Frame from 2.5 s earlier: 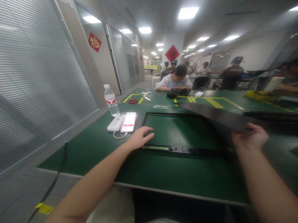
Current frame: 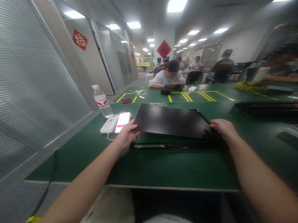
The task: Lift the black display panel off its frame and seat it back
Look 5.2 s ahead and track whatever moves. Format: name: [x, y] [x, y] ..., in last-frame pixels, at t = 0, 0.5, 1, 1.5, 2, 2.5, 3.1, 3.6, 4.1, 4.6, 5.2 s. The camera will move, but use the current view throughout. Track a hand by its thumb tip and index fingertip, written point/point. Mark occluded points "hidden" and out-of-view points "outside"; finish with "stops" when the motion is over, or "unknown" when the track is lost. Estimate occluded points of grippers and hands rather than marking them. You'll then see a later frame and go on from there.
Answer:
black display panel: [171, 120] [173, 121] [173, 122] [175, 123] [176, 126] stops
left hand: [138, 126]/[140, 115] [140, 129]/[142, 119] [140, 126]/[142, 122] [144, 129]/[144, 122] [145, 136]/[144, 129] [145, 136]/[144, 131] [145, 138]/[144, 132] [146, 137]/[144, 132] [144, 136]/[144, 132] [144, 136]/[143, 132] [148, 144]/[144, 132]
right hand: [210, 122]/[211, 122] [211, 123]/[210, 125] [212, 124]/[210, 126] [214, 124]/[213, 126] stops

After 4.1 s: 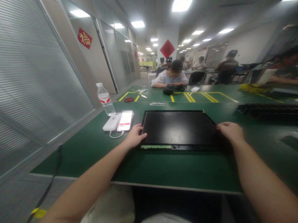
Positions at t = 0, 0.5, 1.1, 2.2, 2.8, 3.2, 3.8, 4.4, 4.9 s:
left hand: [146, 135]/[146, 131] [146, 135]/[145, 131] [149, 143]/[145, 131] [142, 132]/[145, 132] [144, 133]/[144, 133] [146, 134]/[143, 132] [147, 136]/[143, 132] [148, 143]/[149, 135] [145, 144]/[148, 137]

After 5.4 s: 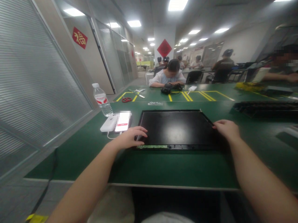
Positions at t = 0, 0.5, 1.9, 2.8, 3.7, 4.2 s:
left hand: [143, 143]/[147, 139] [144, 143]/[147, 139] [138, 131]/[143, 124] [144, 124]/[140, 120] [147, 130]/[145, 121] [147, 129]/[145, 120]

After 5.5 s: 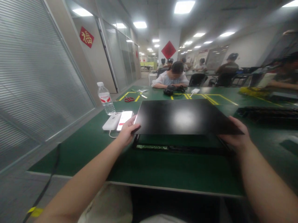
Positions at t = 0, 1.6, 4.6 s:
left hand: [143, 124]/[142, 114] [152, 152]/[156, 138] [135, 115]/[145, 116]

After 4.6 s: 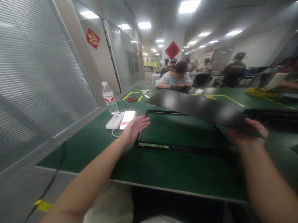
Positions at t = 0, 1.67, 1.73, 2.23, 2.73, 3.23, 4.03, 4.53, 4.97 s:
left hand: [137, 114]/[147, 116] [145, 124]/[144, 118] stops

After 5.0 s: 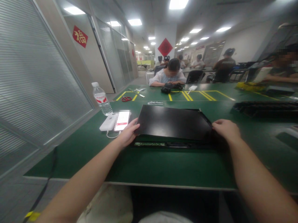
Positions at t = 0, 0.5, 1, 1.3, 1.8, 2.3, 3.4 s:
left hand: [142, 125]/[142, 117] [141, 125]/[142, 117] [142, 125]/[142, 117] [142, 126]/[142, 118] [142, 124]/[141, 115] [144, 128]/[143, 120] [147, 133]/[144, 127]

